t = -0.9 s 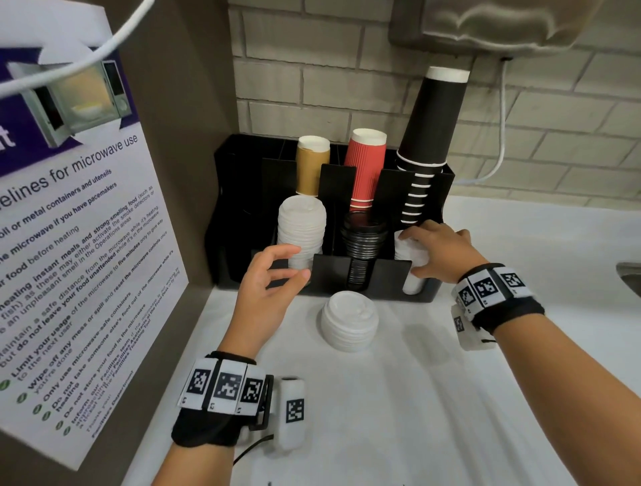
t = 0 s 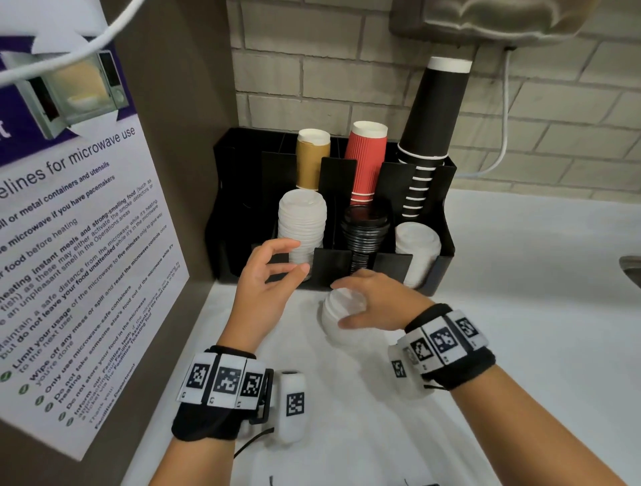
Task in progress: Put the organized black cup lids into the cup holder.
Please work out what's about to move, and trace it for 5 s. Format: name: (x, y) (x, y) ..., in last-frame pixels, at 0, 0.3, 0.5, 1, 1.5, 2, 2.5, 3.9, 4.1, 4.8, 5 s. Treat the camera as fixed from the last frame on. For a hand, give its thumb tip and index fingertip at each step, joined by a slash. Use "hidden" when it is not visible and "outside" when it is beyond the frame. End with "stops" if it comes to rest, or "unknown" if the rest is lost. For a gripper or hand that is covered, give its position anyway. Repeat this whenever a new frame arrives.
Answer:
small stack of white cup lids: (344, 306) (341, 306) (341, 303) (339, 264) (342, 271) (380, 231) (416, 222) (417, 232) stops
small stack of white cup lids: hidden hidden hidden (352, 312) (352, 312) (352, 312) (352, 312) (338, 314) (335, 313) (339, 262) (343, 265)
left hand: (304, 266)/(299, 243) (306, 264)/(302, 242) (306, 265)/(302, 243) (353, 305)/(334, 236) (356, 312)/(334, 234) (333, 278)/(310, 233) (303, 267)/(298, 242) (304, 268)/(297, 243) (303, 267)/(297, 243) (356, 309)/(334, 232) (356, 308)/(332, 231)
right hand: (339, 324)/(330, 284) (336, 334)/(328, 288) (337, 330)/(331, 286) (332, 288)/(330, 239) (339, 293)/(337, 241) (369, 242)/(389, 203) (414, 243)/(410, 210) (339, 339)/(327, 289) (335, 342)/(326, 293) (335, 290)/(334, 238) (338, 287)/(339, 238)

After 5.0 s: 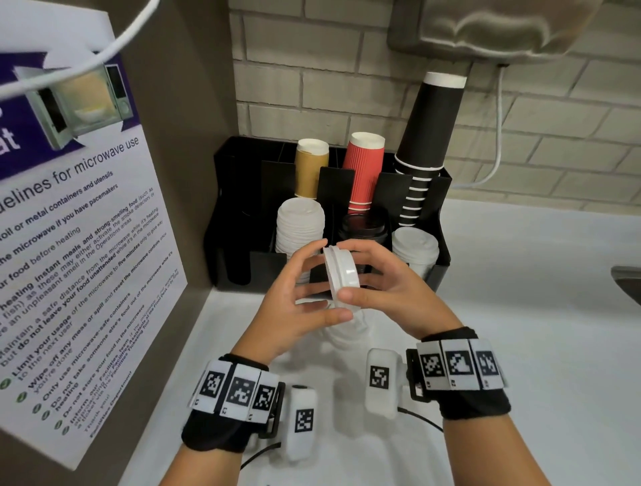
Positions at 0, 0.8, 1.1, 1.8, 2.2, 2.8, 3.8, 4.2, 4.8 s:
small stack of white cup lids: (342, 276) (419, 221) (411, 235) (422, 238) (422, 238) (422, 238) (422, 238) (422, 238) hidden
small stack of white cup lids: (349, 330) (349, 330) (349, 330) (349, 330) (334, 321) (351, 282) (373, 263) (438, 208) (411, 235)
left hand: (353, 317)/(330, 240) (304, 274)/(298, 249) (303, 272)/(299, 248) (306, 271)/(303, 248) (312, 270)/(309, 247) (357, 329)/(337, 247) (345, 295)/(316, 237) (303, 274)/(299, 250) (304, 276)/(301, 254)
right hand: (336, 295)/(336, 247) (408, 230)/(414, 205) (402, 249)/(402, 220) (357, 282)/(366, 274) (326, 353)/(331, 302) (337, 307)/(334, 254) (367, 276)/(376, 231) (430, 218)/(435, 193) (402, 248)/(405, 211)

